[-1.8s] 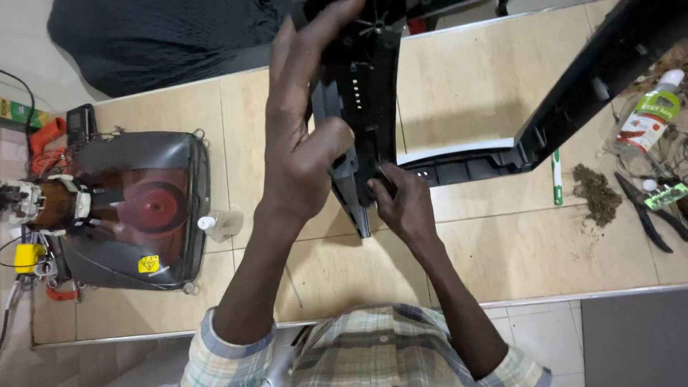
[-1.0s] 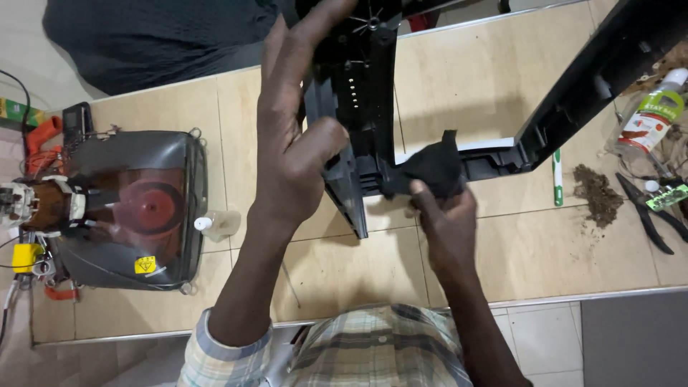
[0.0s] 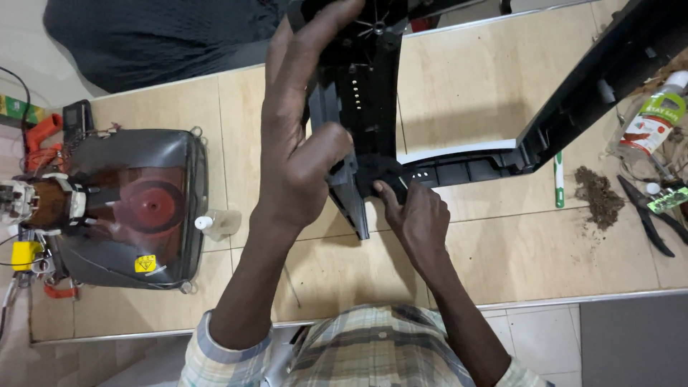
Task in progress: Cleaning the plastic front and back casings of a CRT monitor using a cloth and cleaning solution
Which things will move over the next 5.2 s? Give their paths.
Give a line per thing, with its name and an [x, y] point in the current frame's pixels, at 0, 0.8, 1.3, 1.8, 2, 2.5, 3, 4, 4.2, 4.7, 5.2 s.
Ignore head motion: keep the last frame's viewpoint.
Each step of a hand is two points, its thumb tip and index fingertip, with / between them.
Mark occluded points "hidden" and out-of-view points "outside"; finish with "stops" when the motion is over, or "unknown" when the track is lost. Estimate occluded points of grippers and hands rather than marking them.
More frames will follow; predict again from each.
small black cloth: [381, 175] [381, 176] [371, 175] [367, 176] [365, 176] [371, 180] [369, 169] [372, 178] stops
thin metal rod: [403, 184] [413, 181] [403, 193] [393, 190] [389, 188] [378, 185] hidden hidden [403, 194] [399, 198] hidden
left hand: [342, 146]/[360, 11] [344, 144]/[355, 10] [343, 143]/[356, 11] [347, 142]/[362, 9] [343, 133]/[359, 2] [346, 132]/[360, 8] [345, 139]/[358, 9] [348, 127]/[362, 6] [346, 130]/[360, 1] stops
right hand: [377, 184]/[405, 203] [425, 175]/[410, 189] [382, 179]/[376, 172] [365, 173]/[361, 169] [372, 166]/[367, 162] [405, 176]/[390, 182] [376, 205]/[356, 180] [378, 174]/[376, 173] [386, 173]/[377, 170] [380, 177]/[375, 173] [378, 181]/[372, 175]

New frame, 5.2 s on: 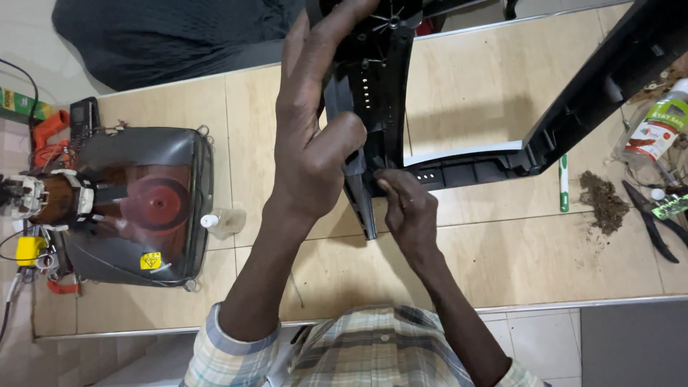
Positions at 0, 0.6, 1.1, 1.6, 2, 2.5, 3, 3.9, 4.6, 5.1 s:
black and silver plastic monitor front casing: [388, 110] [389, 102] [386, 102] [386, 102] [394, 101] [399, 106] [391, 106] [393, 103] [370, 108] [365, 113]
right hand: [383, 182]/[378, 177] [379, 186]/[371, 178] [381, 179]/[370, 178] [384, 164]/[378, 166] [385, 163]/[376, 163] [385, 181]/[379, 176] [378, 180]/[373, 181] [404, 187]/[373, 167] [378, 173]/[383, 167] [374, 162]/[382, 161]

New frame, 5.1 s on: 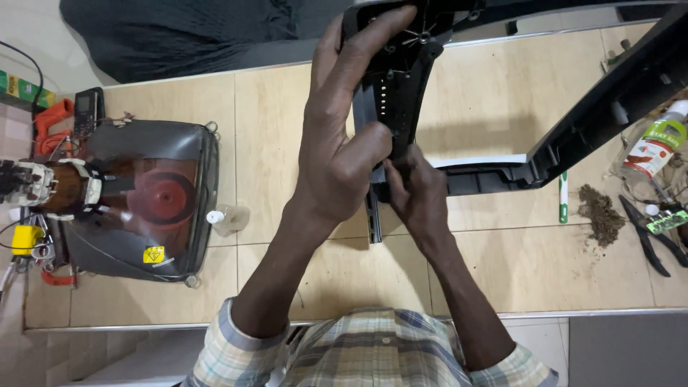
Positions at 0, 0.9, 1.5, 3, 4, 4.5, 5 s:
black and silver plastic monitor front casing: [401, 114] [398, 113] [438, 123] [348, 169] [435, 136] [423, 101] [363, 101]
small black cloth: [385, 187] [385, 187] [400, 190] [396, 260] stops
thin metal rod: hidden hidden [422, 181] hidden [619, 177] [598, 111] [515, 10]
left hand: [382, 141]/[406, 17] [378, 140]/[397, 19] [396, 140]/[430, 24] [235, 195]/[194, 127] [372, 210]/[356, 171] [376, 228]/[378, 183] [206, 112]/[166, 4]
right hand: [388, 163]/[395, 163] [388, 187]/[400, 186] [408, 172]/[417, 175] [387, 229]/[385, 249] [528, 190]/[560, 192] [500, 144]/[544, 128] [438, 96]/[479, 58]

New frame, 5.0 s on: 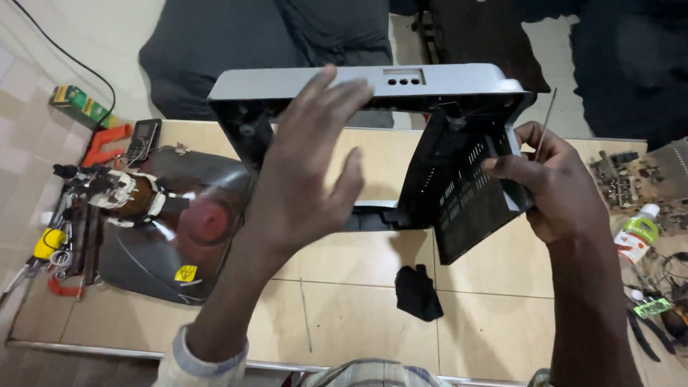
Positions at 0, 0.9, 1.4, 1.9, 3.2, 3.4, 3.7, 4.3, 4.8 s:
black and silver plastic monitor front casing: [430, 161] [426, 181] [411, 178] [445, 199] [465, 198] [459, 196] [461, 190] stops
small black cloth: [418, 292] [418, 292] [418, 292] [418, 292] [425, 298] [460, 270] [439, 231] [437, 236] [442, 236]
thin metal rod: [546, 120] hidden hidden hidden hidden hidden [462, 225] [446, 212] hidden
left hand: [356, 150]/[366, 89] [400, 105]/[493, 52] [450, 98]/[511, 80] [514, 101]/[542, 105] [358, 134]/[369, 114] [374, 131]/[378, 105] [399, 134]/[388, 76] [400, 151]/[403, 78] [410, 140]/[399, 81]
right hand: [489, 165]/[519, 145] [610, 154]/[588, 199] [420, 302]/[427, 299] [512, 214]/[511, 231] [429, 307]/[433, 301] [463, 283]/[471, 278] [452, 236]/[455, 227] [453, 233]/[451, 217] [513, 254]/[487, 261]

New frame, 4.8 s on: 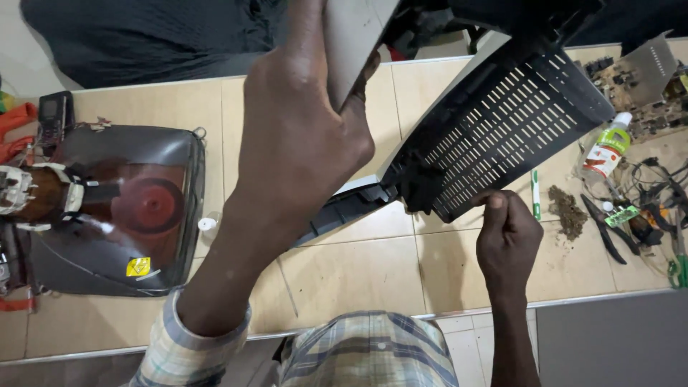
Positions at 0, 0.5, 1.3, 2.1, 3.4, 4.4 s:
black and silver plastic monitor front casing: [435, 127] [436, 127] [431, 130] [432, 123] [410, 130] [391, 117]
small black cloth: [421, 186] [411, 188] [430, 209] [405, 182] [409, 211] [397, 186]
thin metal rod: hidden hidden hidden hidden [456, 222] [459, 175]
left hand: [367, 71]/outside [359, 103]/outside [335, 75]/[318, 18] [292, 97]/outside [239, 112]/[226, 34] [229, 100]/[198, 56]
right hand: [500, 193]/[471, 203] [436, 185]/[429, 177] [462, 224]/[454, 219] [421, 178]/[412, 173] [421, 231]/[431, 232] [441, 213]/[428, 215]

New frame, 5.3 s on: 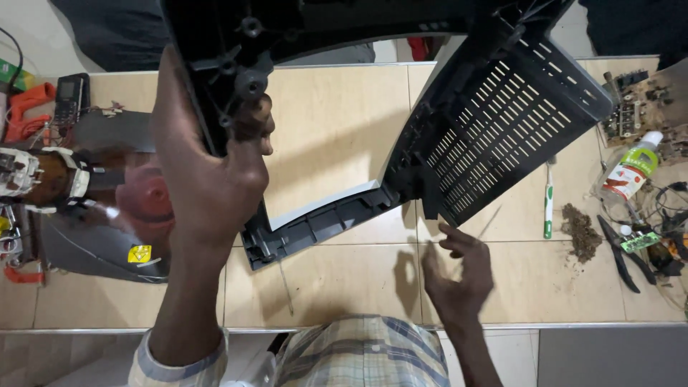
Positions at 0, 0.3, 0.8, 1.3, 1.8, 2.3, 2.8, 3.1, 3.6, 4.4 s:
small black cloth: [430, 196] [423, 188] [416, 185] [421, 181] [422, 181] [423, 182] [420, 184] [432, 195] [427, 193] [423, 190]
thin metal rod: [487, 225] [477, 200] [466, 155] hidden hidden hidden hidden hidden hidden hidden
left hand: [248, 105]/[230, 58] [250, 102]/[239, 65] [246, 122]/[242, 78] [251, 112]/[251, 64] [255, 117]/[251, 67] [252, 120]/[252, 67] [257, 119]/[251, 73] [259, 122]/[255, 75] [258, 120]/[254, 70] [257, 120]/[254, 77]
right hand: [430, 241]/[443, 245] [429, 216]/[442, 238] [431, 188]/[431, 183] [480, 228]/[469, 184] [437, 207]/[433, 198] [449, 196]/[447, 189] [437, 190]/[429, 179] [458, 202]/[449, 194] [449, 198]/[441, 190] [447, 194]/[437, 184]

